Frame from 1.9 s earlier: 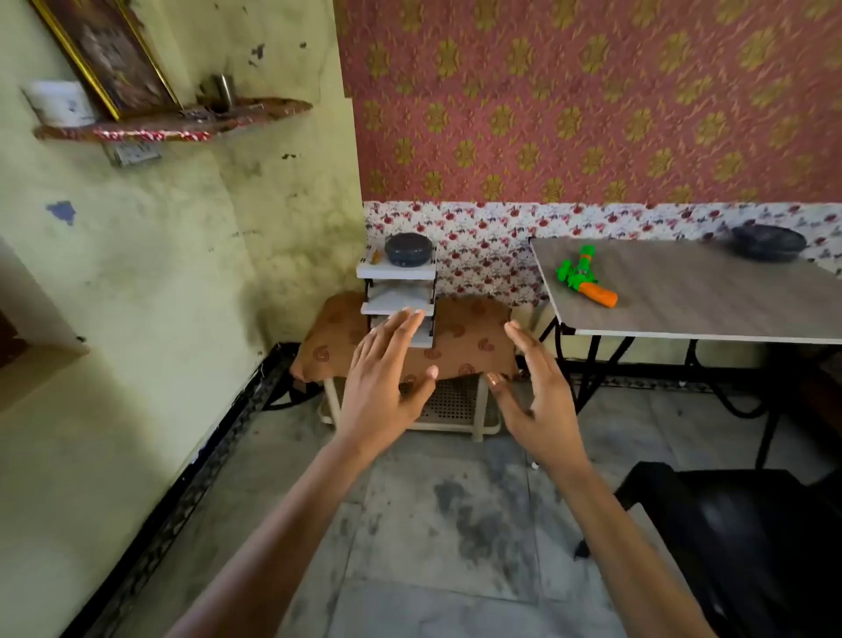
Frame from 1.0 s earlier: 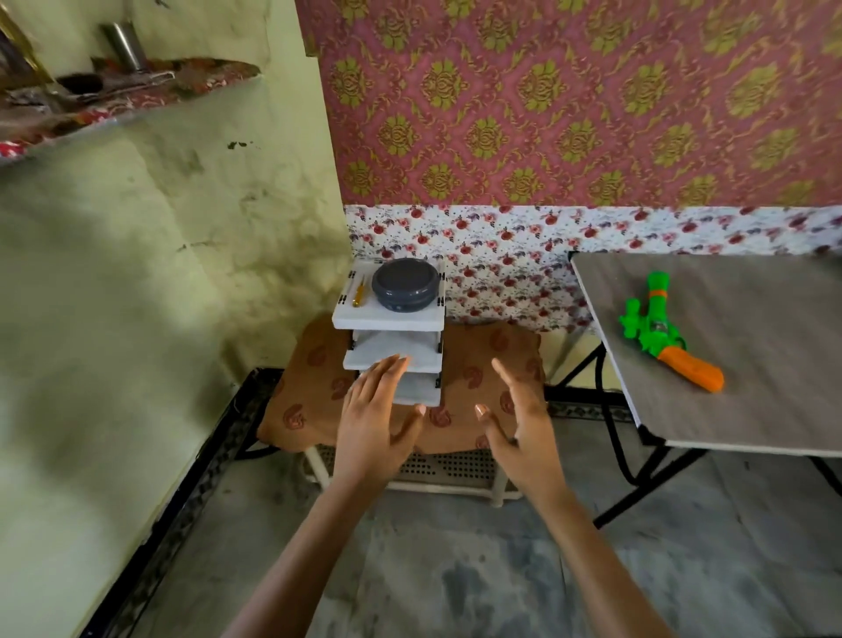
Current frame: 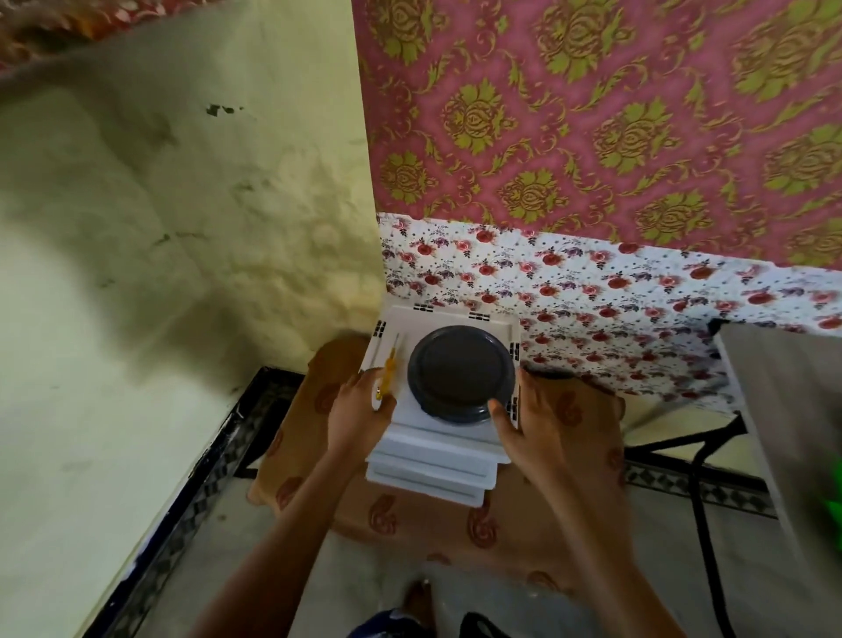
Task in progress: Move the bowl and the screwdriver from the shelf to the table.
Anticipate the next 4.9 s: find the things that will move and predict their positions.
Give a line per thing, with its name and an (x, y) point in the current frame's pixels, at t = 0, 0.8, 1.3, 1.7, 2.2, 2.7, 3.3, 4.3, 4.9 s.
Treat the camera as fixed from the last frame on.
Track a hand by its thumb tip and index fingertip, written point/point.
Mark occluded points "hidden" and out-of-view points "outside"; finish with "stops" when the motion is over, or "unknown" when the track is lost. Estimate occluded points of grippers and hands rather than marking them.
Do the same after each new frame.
small dark grey lidded bowl: (460, 374) (461, 373) (461, 374) (492, 376) (712, 440) outside outside outside outside
yellow screwdriver: (388, 371) (365, 354) (399, 358) (427, 351) (601, 389) (765, 425) (831, 434) outside outside
left hand: (389, 394)/(383, 368) (373, 361)/(374, 363) (417, 362)/(417, 352) (445, 358)/(442, 347) (650, 412)/(652, 403) (841, 460)/(830, 455) outside outside outside
right hand: (490, 399)/(518, 361) (493, 378)/(506, 361) (495, 376)/(500, 364) (531, 380)/(536, 366) (778, 455)/(770, 431) outside outside outside outside

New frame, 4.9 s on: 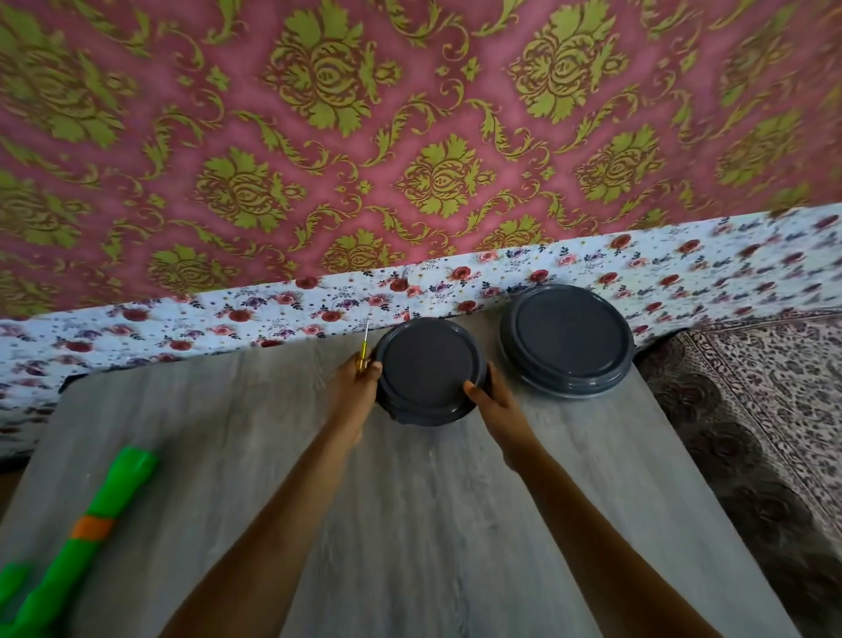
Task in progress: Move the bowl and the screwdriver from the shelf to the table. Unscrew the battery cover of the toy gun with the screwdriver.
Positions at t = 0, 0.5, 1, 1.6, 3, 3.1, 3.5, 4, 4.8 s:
yellow screwdriver: (363, 354) (370, 348) (343, 386) (239, 617) outside outside outside outside outside
green and orange toy gun: (59, 579) (59, 579) (59, 579) (59, 579) (59, 579) (59, 579) (59, 579) (45, 602) outside
left hand: (376, 363)/(386, 358) (384, 352)/(387, 347) (360, 393)/(365, 402) outside/(248, 636) outside outside outside outside outside
right hand: (463, 381)/(471, 356) (468, 371)/(480, 349) (468, 412)/(490, 387) outside/(377, 585) outside outside outside outside outside

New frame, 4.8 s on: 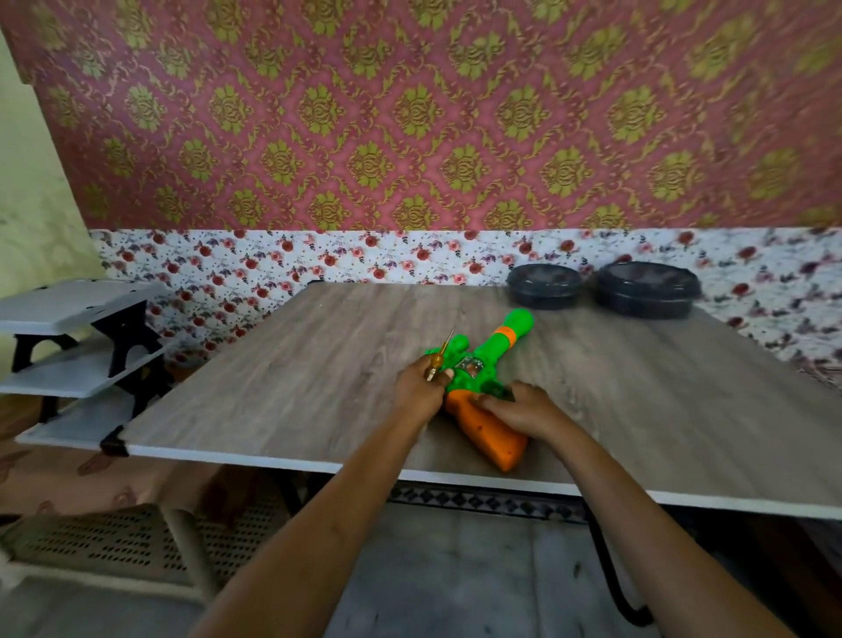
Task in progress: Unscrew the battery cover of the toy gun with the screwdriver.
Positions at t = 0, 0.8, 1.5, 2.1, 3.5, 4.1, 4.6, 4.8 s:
yellow screwdriver: (437, 360) (420, 292) (412, 320) (409, 316) (449, 341) stops
green and orange toy gun: (474, 370) (460, 296) (466, 292) (479, 284) stops
left hand: (449, 373)/(447, 359) (436, 303)/(436, 285) (411, 331)/(412, 312) (403, 308)/(394, 305) (442, 335)/(450, 309) (450, 338)/(441, 321) (442, 333)/(443, 309) (442, 333)/(443, 309)
right hand: (470, 392)/(501, 397) (457, 364)/(452, 344) (466, 364)/(461, 337) (471, 352)/(473, 320) stops

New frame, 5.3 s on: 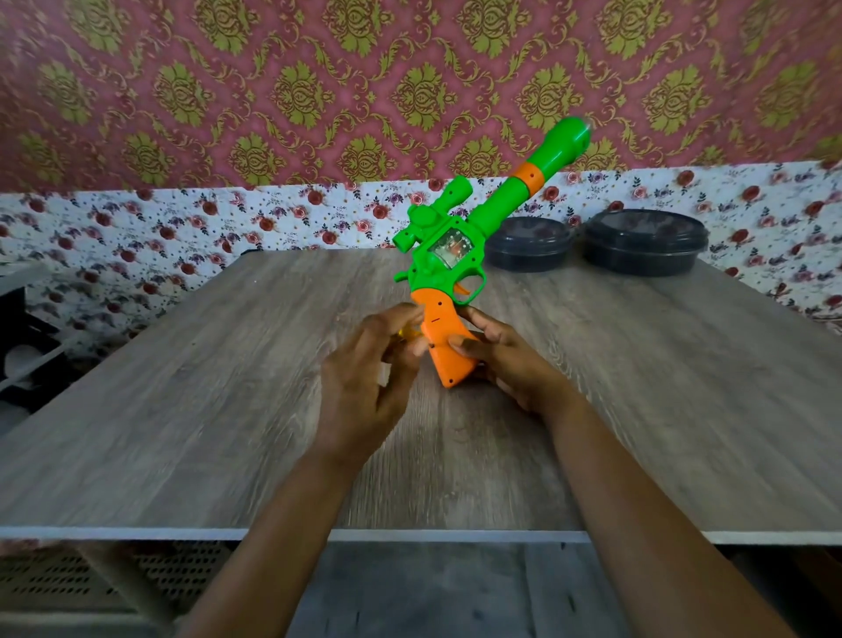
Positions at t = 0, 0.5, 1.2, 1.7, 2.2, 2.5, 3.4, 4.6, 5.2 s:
left hand: (419, 332)/(415, 300) (422, 333)/(395, 315) (417, 326)/(394, 304) (393, 330)/(401, 275) (413, 327)/(388, 307) (390, 321)/(390, 269) (381, 324)/(386, 272) (400, 322)/(366, 316) (400, 319)/(381, 300)

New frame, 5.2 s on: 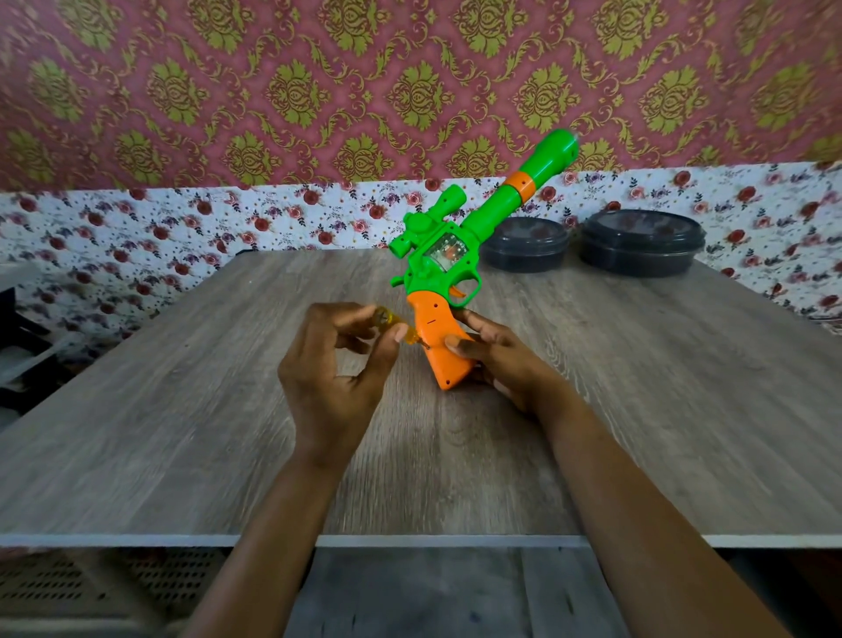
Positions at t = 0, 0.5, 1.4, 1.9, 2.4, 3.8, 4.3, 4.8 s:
yellow screwdriver: (393, 324) (399, 320) (402, 327) (382, 330) (399, 327) (397, 332) (392, 351) (395, 323)
left hand: (395, 320)/(376, 301) (379, 319)/(380, 271) (385, 328)/(386, 270) (402, 326)/(375, 297) (407, 327)/(391, 300) (385, 331)/(394, 273) (419, 341)/(388, 336) (392, 322)/(393, 264)

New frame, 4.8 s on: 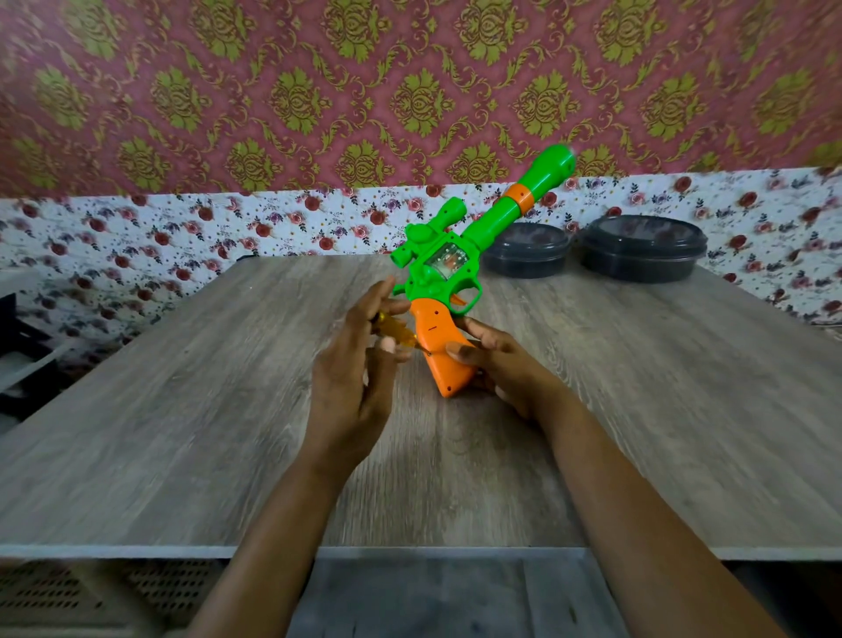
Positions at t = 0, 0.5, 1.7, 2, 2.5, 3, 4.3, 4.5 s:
left hand: (393, 330)/(395, 271) (403, 331)/(388, 294) (405, 333)/(395, 298) (401, 331)/(393, 297) (400, 330)/(390, 293) (384, 323)/(380, 272) (414, 340)/(399, 315) (415, 340)/(395, 308)

